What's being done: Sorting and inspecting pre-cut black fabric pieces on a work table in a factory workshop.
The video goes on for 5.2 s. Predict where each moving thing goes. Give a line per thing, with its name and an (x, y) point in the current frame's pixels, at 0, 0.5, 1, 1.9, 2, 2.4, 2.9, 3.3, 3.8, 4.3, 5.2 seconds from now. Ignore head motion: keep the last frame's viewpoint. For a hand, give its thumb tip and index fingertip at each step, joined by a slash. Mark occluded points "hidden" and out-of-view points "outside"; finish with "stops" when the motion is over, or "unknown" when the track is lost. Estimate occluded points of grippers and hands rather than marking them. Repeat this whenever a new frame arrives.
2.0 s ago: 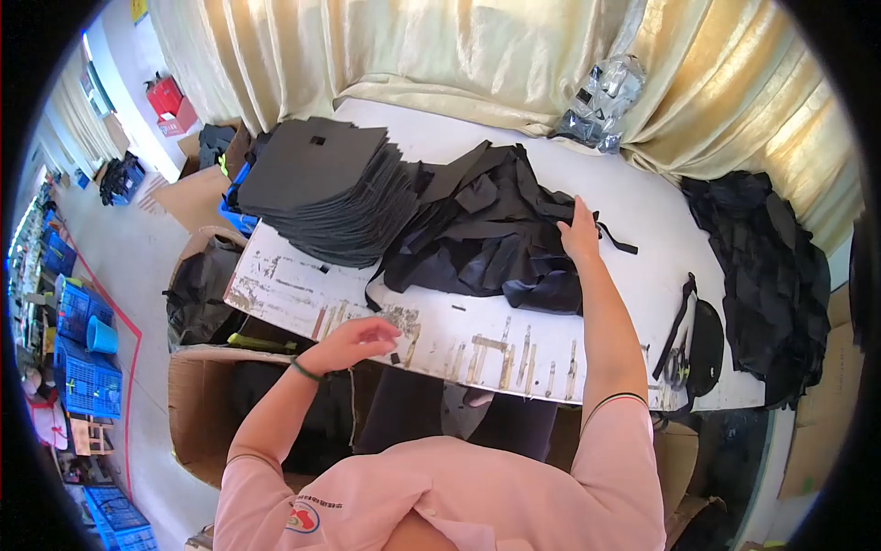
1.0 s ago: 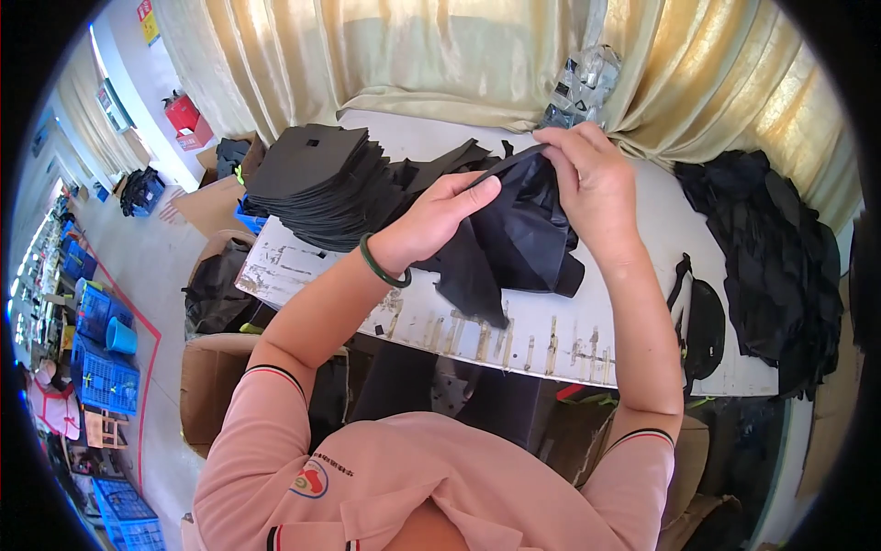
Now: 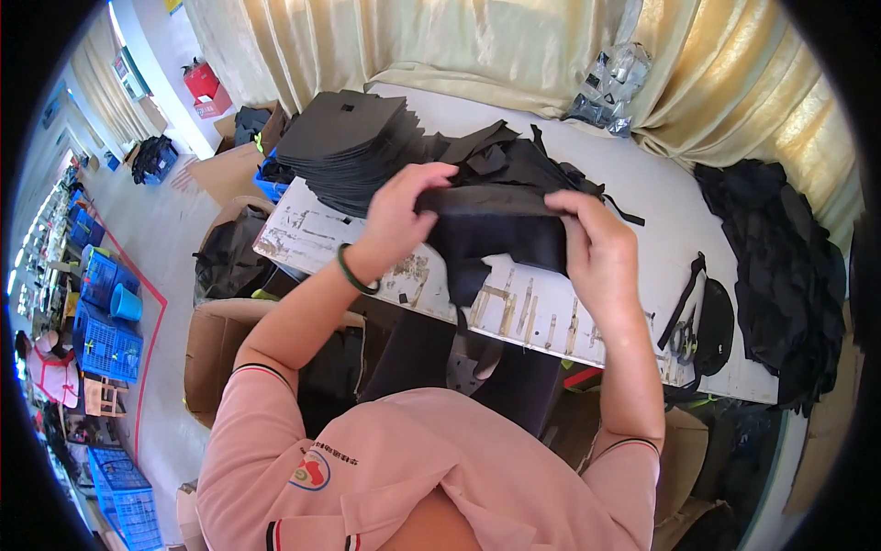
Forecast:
long black fabric piece with strap: (489, 234) (431, 319) (452, 295) (455, 291) (452, 289) (444, 283) (432, 279) (432, 274) (456, 268) (499, 278) (483, 253)
dark gray foam panel with square hole: (340, 125) (340, 125) (340, 125) (340, 125) (340, 125) (340, 125) (340, 125) (339, 121) (441, 191) (453, 257) (522, 301)
left hand: (432, 210)/(452, 174) (322, 261)/(330, 251) (374, 272)/(364, 269) (381, 244)/(378, 237) (367, 241)/(365, 234) (351, 216)/(351, 213) (346, 161)/(336, 127) (334, 152)/(338, 130) (380, 232)/(390, 214) (450, 239)/(456, 226) (417, 241)/(422, 221)
right hand: (567, 218)/(558, 202) (558, 386)/(546, 378) (582, 344)/(569, 340) (512, 337)/(515, 294) (512, 344)/(517, 299) (518, 325)/(519, 281) (455, 246)/(452, 243) (451, 238)/(448, 238) (473, 210)/(476, 208) (487, 223)/(464, 236) (542, 292)/(539, 264)

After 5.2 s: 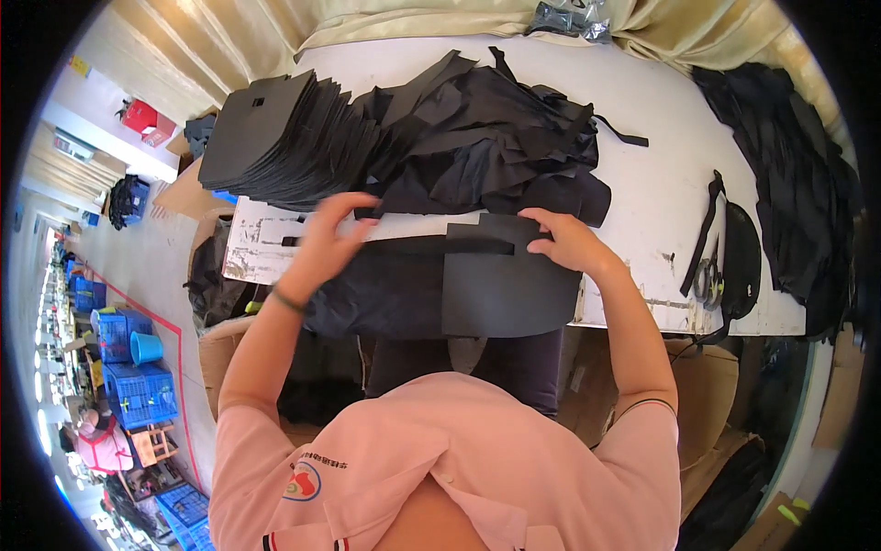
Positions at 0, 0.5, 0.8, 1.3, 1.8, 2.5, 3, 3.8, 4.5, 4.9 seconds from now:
dark gray foam panel with square hole: (507, 278) (507, 283) (512, 284) (524, 287) (504, 295) (504, 295) (504, 295) (504, 295) hidden hidden
long black fabric piece with strap: hidden hidden hidden hidden (505, 116) (489, 183) (434, 348) (433, 283) (403, 300) (400, 289)
left hand: (371, 229)/(371, 203) (491, 267)/(520, 243) (496, 267)/(530, 240) (495, 325)/(514, 269) unknown
right hand: (535, 249)/(525, 215) (530, 263)/(523, 218) (533, 263)/(528, 223) (536, 246)/(538, 214) (551, 96)/(556, 91) (550, 401)/(545, 319) (634, 419)/(630, 420) (497, 324)/(489, 270) (392, 243)/(379, 221) (418, 238)/(415, 234)

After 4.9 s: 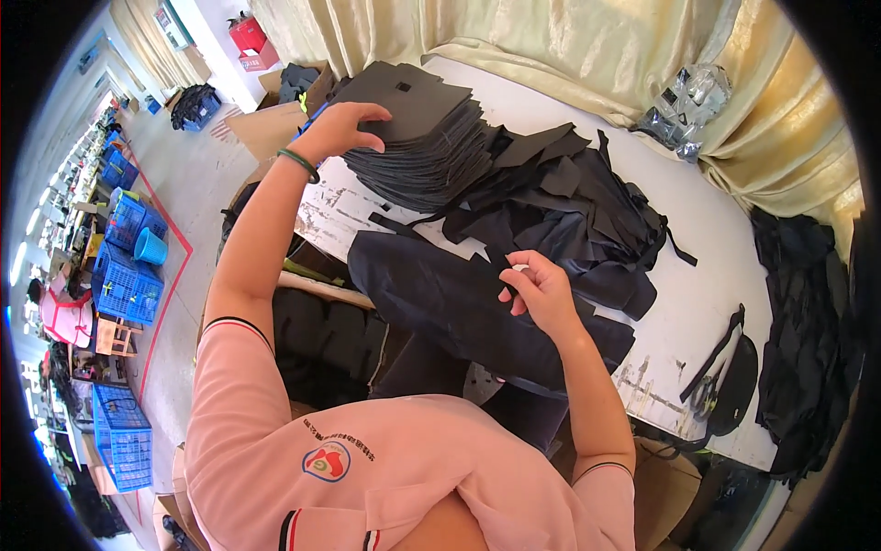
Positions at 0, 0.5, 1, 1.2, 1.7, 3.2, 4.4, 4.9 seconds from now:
long black fabric piece with strap: (471, 310) (495, 315) (519, 345) (559, 359) (594, 368) (472, 295) stops
dark gray foam panel with square hole: (395, 102) (453, 126) (525, 267) (504, 300) (512, 300) (552, 345) stops
long black fabric piece with strap: hidden hidden hidden hidden hidden hidden (527, 154) (518, 206)
left hand: (381, 148)/(385, 118) (376, 164)/(383, 144) (438, 303)/(471, 288) (494, 286)/(508, 253) (486, 260)/(487, 249) (545, 323)/(579, 309) (519, 312)/(530, 294) (500, 221)/(495, 197)
right hand: (507, 274)/(505, 269) (533, 241)/(538, 242) (540, 251)/(542, 251) (518, 267)/(518, 256) (541, 293)/(535, 267) (573, 337)/(588, 302) (532, 195)/(528, 189) (524, 263)/(520, 246)

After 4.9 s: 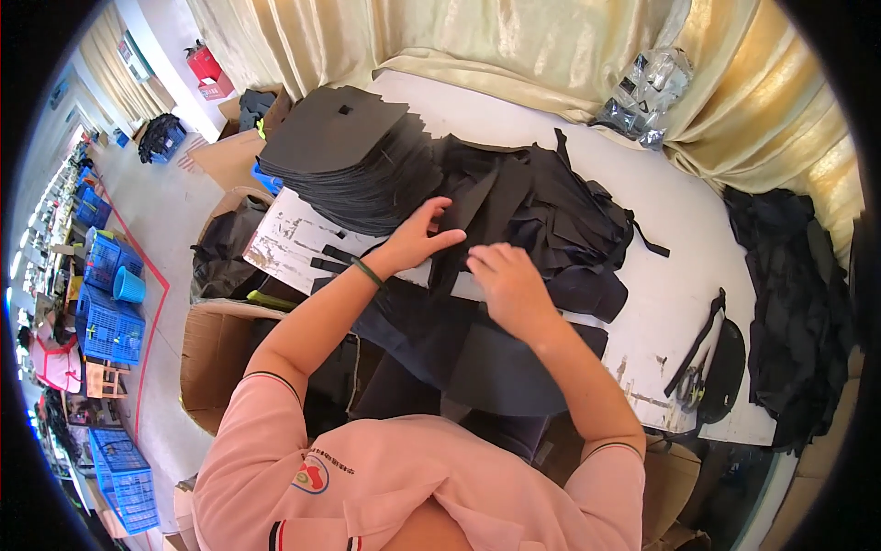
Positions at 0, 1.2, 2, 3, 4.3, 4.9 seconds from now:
long black fabric piece with strap: (471, 220) (491, 261) (521, 259) (593, 281) (454, 359) (453, 352)
left hand: (454, 237)/(448, 212) (390, 234)/(375, 217) (461, 238)/(427, 191) (407, 236)/(415, 217) (346, 304)/(339, 296) (354, 311)/(343, 294)
right hand: (480, 280)/(474, 263) (543, 276)/(547, 240) (570, 230)/(594, 268) (752, 353)/(776, 305) (598, 356)/(601, 347) (596, 357)/(599, 349)

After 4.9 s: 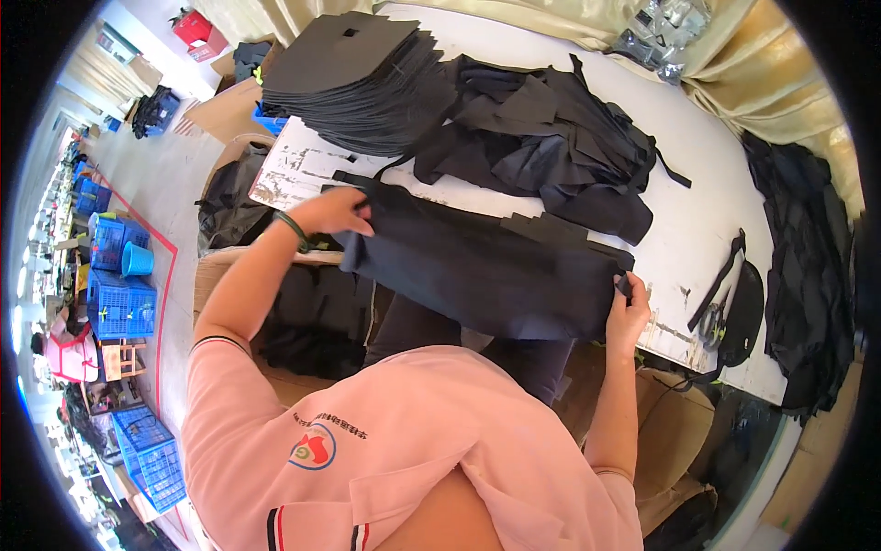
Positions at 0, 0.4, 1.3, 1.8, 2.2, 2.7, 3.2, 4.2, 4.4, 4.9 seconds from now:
long black fabric piece with strap: (475, 273) (465, 264) (433, 256) (440, 254) (452, 256) (536, 295) (584, 303) (434, 226) stops
dark gray foam panel with square hole: (339, 54) (339, 54) (339, 54) (334, 41) (403, 94) (468, 225) (469, 239) (551, 279) (551, 280) (548, 287)
left hand: (369, 236)/(357, 219) (376, 193)/(373, 176) (403, 128)/(397, 108) (320, 77)/(321, 54) (323, 144)/(334, 117) (443, 209)/(450, 170) (406, 165)/(402, 154) (537, 254)/(559, 243) (536, 255)/(561, 249) (543, 276)/(574, 238)
right hand: (622, 283)/(624, 274) (608, 280)/(621, 263) (448, 195)/(440, 166) (456, 180)/(459, 184) (479, 148)/(486, 149) (469, 187)/(464, 177) (518, 229)/(502, 199) (569, 265)/(576, 227) (569, 266)/(578, 232) (576, 259)/(584, 229)

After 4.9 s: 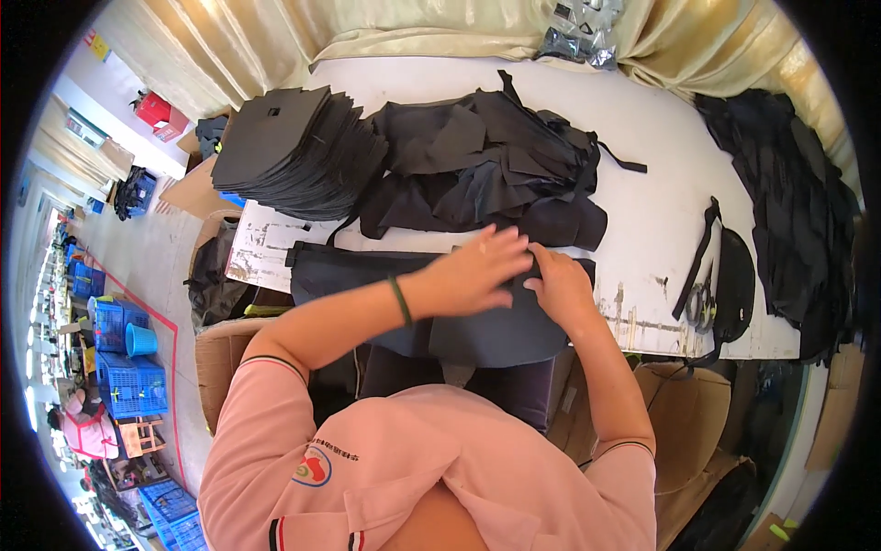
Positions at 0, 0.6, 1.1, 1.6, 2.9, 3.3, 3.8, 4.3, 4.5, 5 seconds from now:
long black fabric piece with strap: hidden (441, 144) (486, 185) (533, 220) (431, 301) (422, 303) (414, 319) (408, 306) (408, 307) (409, 316)
dark gray foam panel with square hole: (268, 136) (268, 136) (268, 136) (268, 136) (268, 136) (268, 136) (268, 136) (275, 132) (268, 135) (355, 195)
left hand: (503, 305)/(525, 261) (485, 330)/(502, 294) (460, 185)/(465, 151) (511, 213)/(502, 188) (323, 275)/(313, 261) (296, 263)/(295, 254) (384, 247)/(384, 222) (283, 169)/(279, 143) (273, 164)/(273, 144) (286, 253)/(300, 219)
right hand: (535, 280)/(536, 248) (472, 142)/(472, 130) (506, 205)/(491, 200) (579, 188)/(588, 137) (537, 297)/(538, 264) (491, 343)/(488, 291) (383, 256)/(374, 225) (417, 247)/(414, 241) (407, 252)/(405, 248) (425, 203)/(431, 204)

